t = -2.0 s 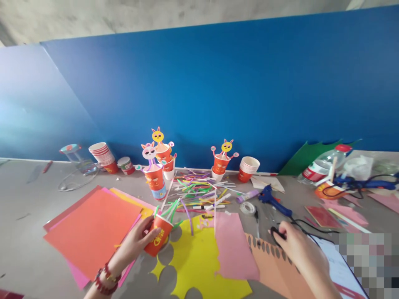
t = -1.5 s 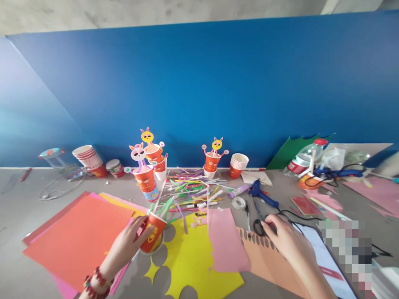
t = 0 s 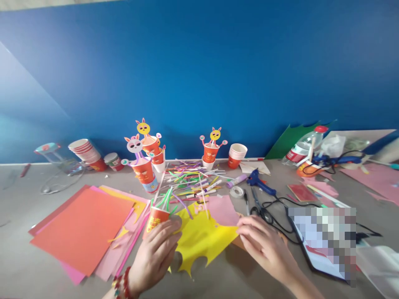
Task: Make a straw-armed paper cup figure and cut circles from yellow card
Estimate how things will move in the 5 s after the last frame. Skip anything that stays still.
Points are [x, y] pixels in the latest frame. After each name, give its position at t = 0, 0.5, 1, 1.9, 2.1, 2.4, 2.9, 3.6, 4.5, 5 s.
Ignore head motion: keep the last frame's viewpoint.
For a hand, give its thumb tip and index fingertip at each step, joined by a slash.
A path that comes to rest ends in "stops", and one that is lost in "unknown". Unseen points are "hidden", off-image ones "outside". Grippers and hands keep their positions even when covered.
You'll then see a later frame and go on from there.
red paper cup with green straws: [157, 219] [159, 224] [144, 214] [141, 216] stops
yellow card with circular cutouts: [201, 238] [197, 237] [218, 203] [245, 186] [256, 185] [251, 187] [274, 182] [211, 218] [197, 262] [201, 258]
small pink paper sheet: [223, 210] [223, 210] [225, 214] [229, 220] [218, 201] [213, 195] [206, 169] stops
left hand: [172, 242]/[183, 231] [163, 235]/[152, 207] [147, 222]/[137, 198] [217, 268]/[226, 236] [219, 236]/[223, 214] [216, 205]/[221, 202] [197, 184]/[200, 182] [193, 213]/[199, 207] [197, 215]/[203, 201] [199, 272]/[210, 235]
right hand: [245, 234]/[239, 237] [244, 238]/[238, 240] [269, 212]/[270, 210] [301, 201]/[305, 198] [310, 207]/[314, 202] [305, 208]/[309, 202] [336, 214]/[344, 211] [218, 268]/[206, 267] [231, 260]/[230, 245] [250, 243]/[252, 244]

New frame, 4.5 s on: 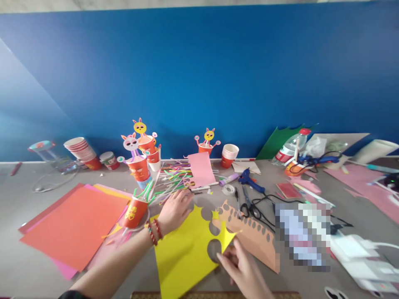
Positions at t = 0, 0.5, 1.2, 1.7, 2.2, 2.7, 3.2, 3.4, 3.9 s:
yellow card with circular cutouts: [187, 252] [191, 247] [180, 223] stops
small pink paper sheet: [201, 169] [201, 169] [201, 169] [201, 169] [201, 169] [200, 168] [199, 173] [200, 174] [236, 161]
left hand: [190, 211]/[196, 198] [190, 265]/[201, 230] [195, 265]/[204, 234] [196, 262]/[203, 237] stops
right hand: [220, 252]/[220, 239] [238, 235]/[240, 237] [213, 227]/[211, 231] [209, 230]/[206, 232] [213, 189]/[211, 188] [207, 164]/[204, 158] [198, 161]/[193, 158] [205, 164]/[200, 163] [256, 158]/[253, 157]

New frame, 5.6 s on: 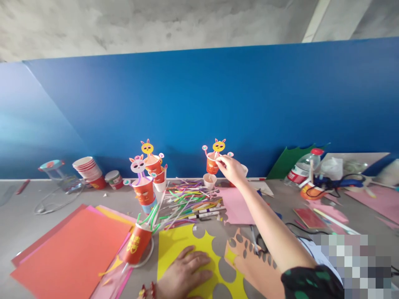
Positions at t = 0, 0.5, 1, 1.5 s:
red cup figure with yellow face: [213, 164] [214, 164] [199, 195] [193, 185]
left hand: outside/[216, 276] outside/[217, 277] [196, 270]/[203, 252] [190, 253]/[192, 238]
right hand: [218, 162]/[217, 165] [221, 163]/[219, 165] [208, 189]/[206, 191] [206, 187]/[205, 189]

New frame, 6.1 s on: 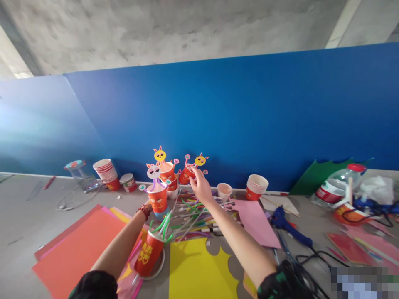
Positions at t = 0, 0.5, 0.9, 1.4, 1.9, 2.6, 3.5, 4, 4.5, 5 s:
small white paper cup: [224, 192] [224, 192] [224, 190] [227, 187] [223, 245] [222, 258] stops
right hand: [192, 177]/[190, 166] [196, 181]/[195, 168] [223, 187]/[220, 179] [230, 195]/[225, 196] [237, 254]/[227, 252] [242, 265]/[228, 256] [239, 272]/[229, 249] [224, 274]/[222, 242] stops

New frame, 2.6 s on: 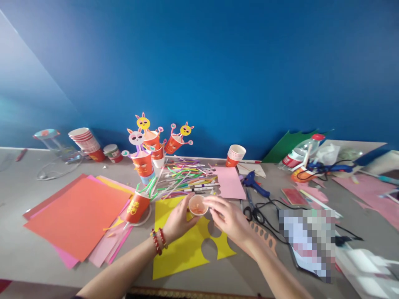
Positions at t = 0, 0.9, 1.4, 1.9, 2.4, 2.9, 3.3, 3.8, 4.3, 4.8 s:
left hand: [198, 217]/[195, 194] [196, 218]/[194, 196] [194, 219]/[195, 195] [182, 214]/[186, 190] [183, 212]/[192, 195] [184, 211]/[195, 201] [185, 210]/[195, 202] [186, 209]/[195, 202] [187, 208]/[195, 202] [202, 216]/[201, 195]
right hand: [213, 209]/[203, 204] [211, 215]/[205, 200] [200, 217]/[200, 196] [199, 217]/[199, 197] [199, 216]/[200, 197] [200, 217]/[199, 196] [199, 218]/[199, 197] [198, 217]/[199, 197] [199, 218]/[199, 197] [200, 220]/[199, 197]

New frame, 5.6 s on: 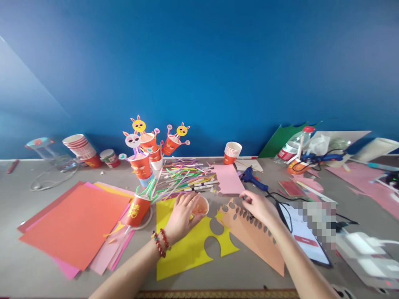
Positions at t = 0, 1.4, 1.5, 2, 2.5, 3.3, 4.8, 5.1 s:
black and white pen: [243, 199] [212, 231] [212, 230] [219, 220] [222, 213] [219, 223] [194, 184] [203, 183]
right hand: [244, 201]/[241, 199] [205, 227]/[204, 232] [205, 227]/[204, 232] [213, 219]/[214, 225] [215, 211]/[214, 216] [215, 220]/[215, 228] [189, 188]/[186, 185] [197, 188]/[198, 192]

